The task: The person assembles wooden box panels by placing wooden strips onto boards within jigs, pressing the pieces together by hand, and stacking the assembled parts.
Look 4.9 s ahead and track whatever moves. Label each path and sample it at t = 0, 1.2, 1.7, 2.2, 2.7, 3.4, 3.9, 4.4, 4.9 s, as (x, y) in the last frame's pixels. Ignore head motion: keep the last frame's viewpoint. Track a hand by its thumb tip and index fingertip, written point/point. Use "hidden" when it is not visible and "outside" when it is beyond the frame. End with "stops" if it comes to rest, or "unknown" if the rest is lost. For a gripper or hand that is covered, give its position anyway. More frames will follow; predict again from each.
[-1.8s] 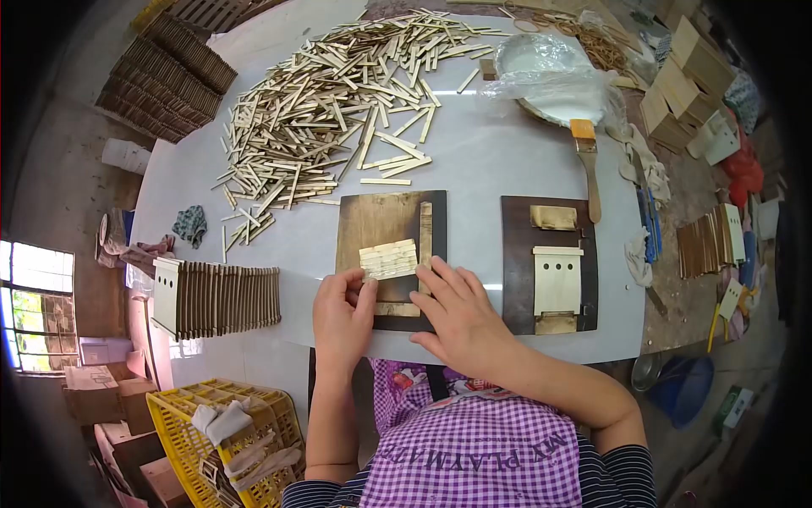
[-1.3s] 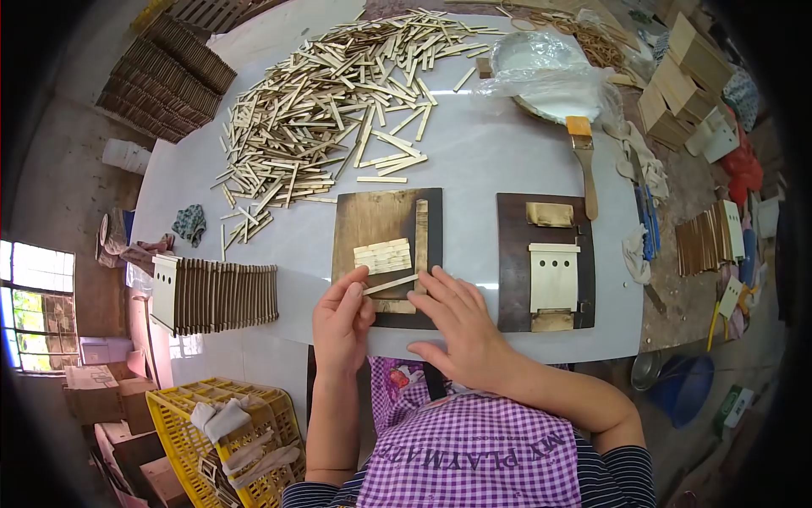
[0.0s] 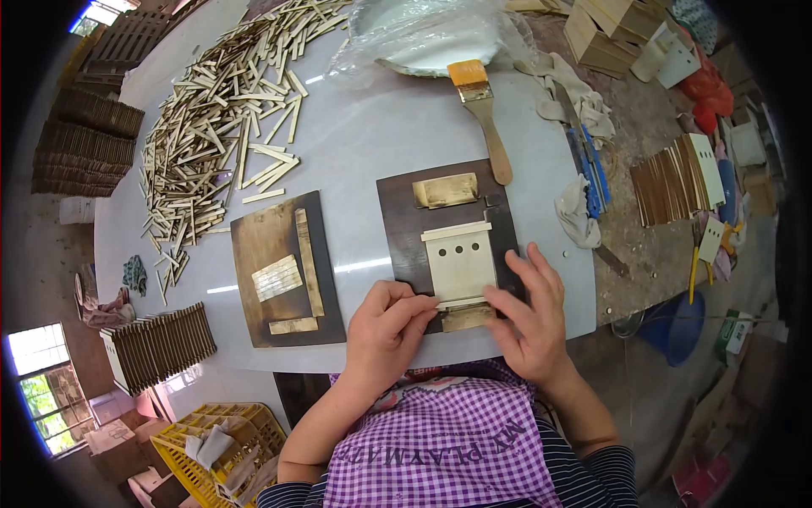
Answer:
three-hole wooden panel: (461, 264) (461, 264) (461, 264) (419, 272) (378, 290) (170, 349) (112, 362) (116, 353) (112, 355)
three-hole wooden panel: hidden hidden hidden hidden hidden hidden (708, 152) (708, 156) (636, 170)
thin wooden strip: (462, 302) (460, 302) (470, 300) (426, 308) (390, 324) (185, 388) (123, 392) hidden hidden
left hand: (428, 314)/(431, 301) (433, 346)/(434, 304) (445, 334)/(447, 286) (392, 290)/(380, 272) (349, 308)/(327, 312) (150, 367)/(140, 375) (93, 371)/(89, 364) (113, 357)/(95, 342) (124, 365)/(87, 339)
right hand: (489, 322)/(490, 288) (469, 332)/(477, 297) (475, 334)/(488, 283) (445, 338)/(452, 276) (599, 247)/(617, 198) (693, 155)/(698, 138) (711, 157)/(715, 141) (701, 164)/(709, 141) (635, 187)/(643, 154)

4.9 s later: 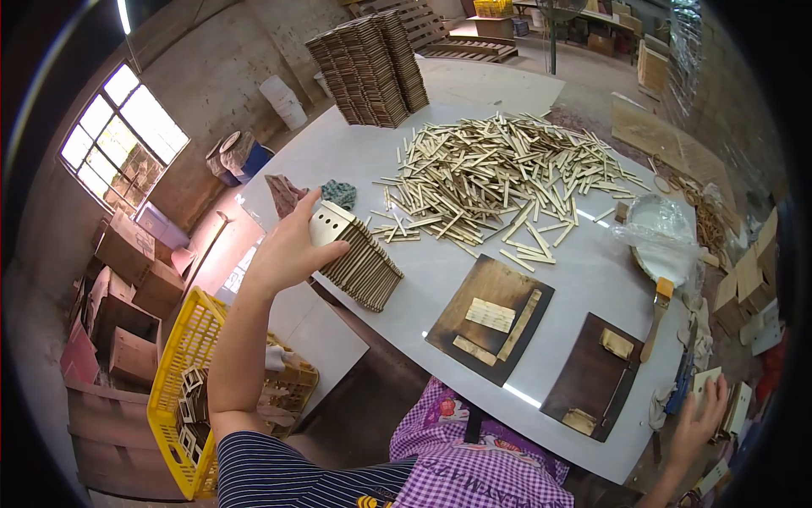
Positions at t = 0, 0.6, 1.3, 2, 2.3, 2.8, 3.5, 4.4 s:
three-hole wooden panel: (705, 389) (644, 392) (602, 379) (601, 379) (600, 377) (603, 377) (607, 374) (602, 378)
thin wooden strip: hidden hidden (490, 309) (508, 317) (568, 378) (589, 383) (607, 371) (605, 359)
left hand: (343, 247)/(315, 191) (389, 269)/(379, 214) (474, 304)/(476, 296) (496, 310)/(500, 304) (555, 376)/(563, 367) (579, 383)/(585, 376) (592, 367)/(598, 359) (586, 355)/(599, 343)
right hand: (699, 398)/(714, 380) (634, 408)/(651, 386) (581, 397)/(613, 366) (585, 406)/(615, 381) (594, 411)/(618, 386) (593, 408)/(612, 388) (598, 400)/(631, 373) (595, 405)/(619, 367)

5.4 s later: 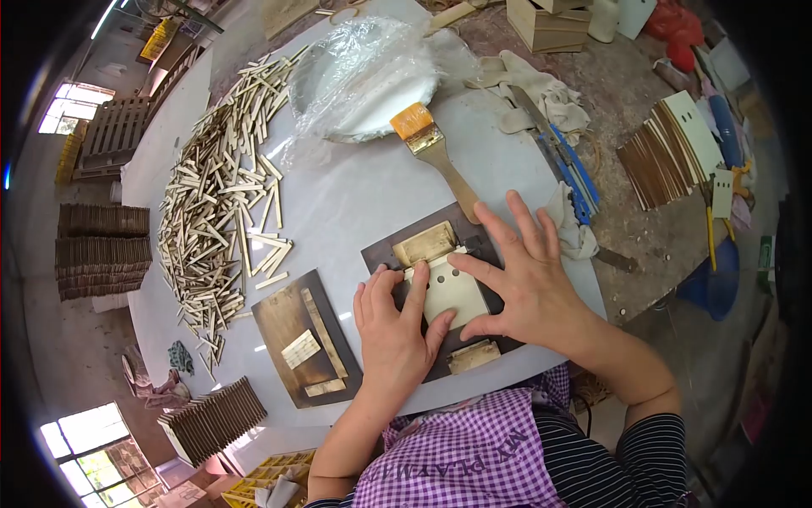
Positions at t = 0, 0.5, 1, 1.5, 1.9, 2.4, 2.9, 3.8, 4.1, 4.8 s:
three-hole wooden panel: (449, 291) (450, 313) stops
thin wooden strip: (435, 263) (441, 281) stops
thin wooden strip: hidden hidden hidden (301, 356) (299, 360) (301, 360) (302, 370) (385, 374) (434, 362) (464, 344)
left hand: (445, 315)/(419, 266) (427, 351)/(422, 326) (279, 376)/(264, 374) (294, 365)/(287, 362) (295, 368)/(285, 362) (299, 370)/(290, 366) (285, 381)/(286, 366) (376, 403)/(376, 389) (416, 386)/(417, 372) (432, 362)/(435, 347)
right hand: (467, 329)/(459, 263) (462, 333)/(468, 298) (424, 372)/(414, 343) (346, 407)/(322, 370) (346, 417)/(319, 380) (348, 416)/(320, 381) (342, 417)/(316, 381) (377, 393)/(357, 338) (439, 364)/(436, 307) (473, 373)/(463, 346)

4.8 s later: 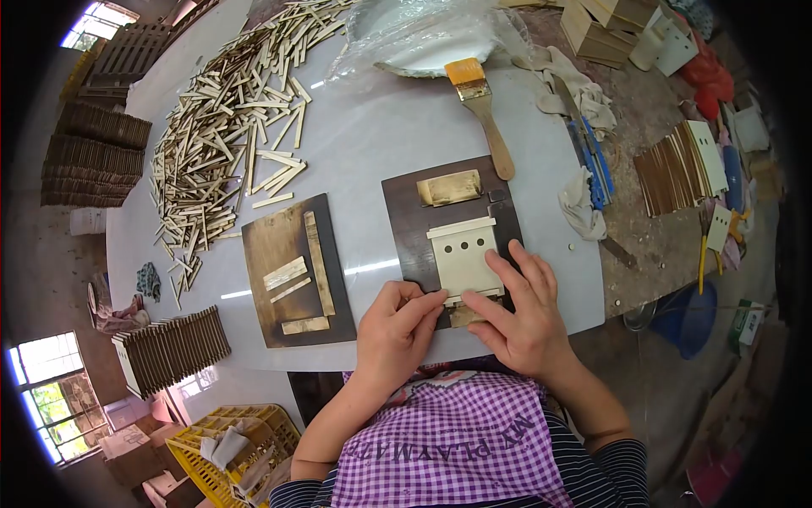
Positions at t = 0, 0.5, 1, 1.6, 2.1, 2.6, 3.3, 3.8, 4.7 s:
three-hole wooden panel: (466, 259) (466, 259) (466, 259) (466, 259) (434, 262) (407, 279) (240, 308) (179, 351) (131, 356)
three-hole wooden panel: hidden hidden hidden hidden hidden (719, 161) (702, 142) (697, 132) (501, 230)
thin wooden strip: (461, 227) (461, 227) (461, 227) (461, 227) (429, 225) (402, 249) (225, 271) (159, 314) (124, 327)
thin wooden strip: (472, 296) (458, 299) (469, 296) (476, 294) (442, 296) (412, 314) (259, 349) (201, 385) (141, 385)
left hand: (432, 311)/(441, 294) (428, 327)/(435, 300) (448, 339)/(450, 297) (442, 315)/(435, 265) (405, 286)/(392, 267) (373, 296)/(349, 303) (220, 338)/(206, 346) (168, 379)/(162, 382) (115, 359)/(110, 352)
right hand: (474, 329)/(471, 297) (472, 321)/(474, 294) (479, 325)/(485, 293) (490, 320)/(510, 262) (463, 322)/(470, 263) (571, 254)/(589, 203) (690, 157)/(704, 139) (700, 139)/(706, 125) (522, 232)/(522, 189)

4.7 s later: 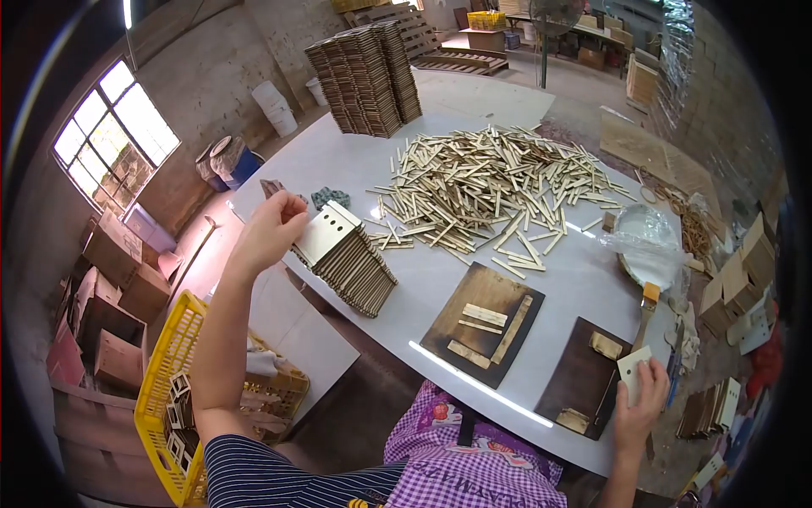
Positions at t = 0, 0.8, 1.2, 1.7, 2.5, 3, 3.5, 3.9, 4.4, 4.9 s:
three-hole wooden panel: (634, 373) (615, 379) (604, 382) (602, 370) (595, 372) (595, 368) (593, 371) (584, 362) (621, 372) (625, 379)
thin wooden strip: hidden hidden hidden (492, 309) (492, 312) (494, 302) (536, 342) (564, 363) (590, 378) (593, 386)
left hand: (310, 217)/(303, 207) (341, 242)/(317, 193) (330, 238)/(317, 195) (456, 313)/(466, 287) (468, 311)/(471, 303) (468, 308)/(474, 298) (514, 342)/(518, 333) (545, 374)/(549, 368) (573, 384)/(576, 377) (574, 387)/(576, 381)

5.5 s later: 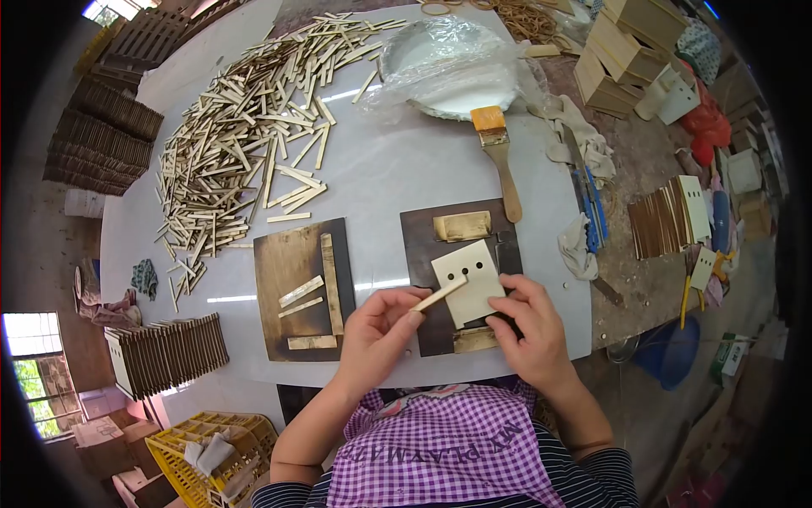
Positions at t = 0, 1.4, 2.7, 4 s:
thin wooden strip: (440, 293) (473, 254) (471, 241) (473, 264)
left hand: (413, 312)/(414, 297) (445, 274)/(444, 262) (469, 293)/(454, 245) (444, 339)/(448, 313)
right hand: (496, 317)/(500, 300) (482, 304)/(500, 253) (482, 308)/(490, 249) (477, 314)/(500, 294)

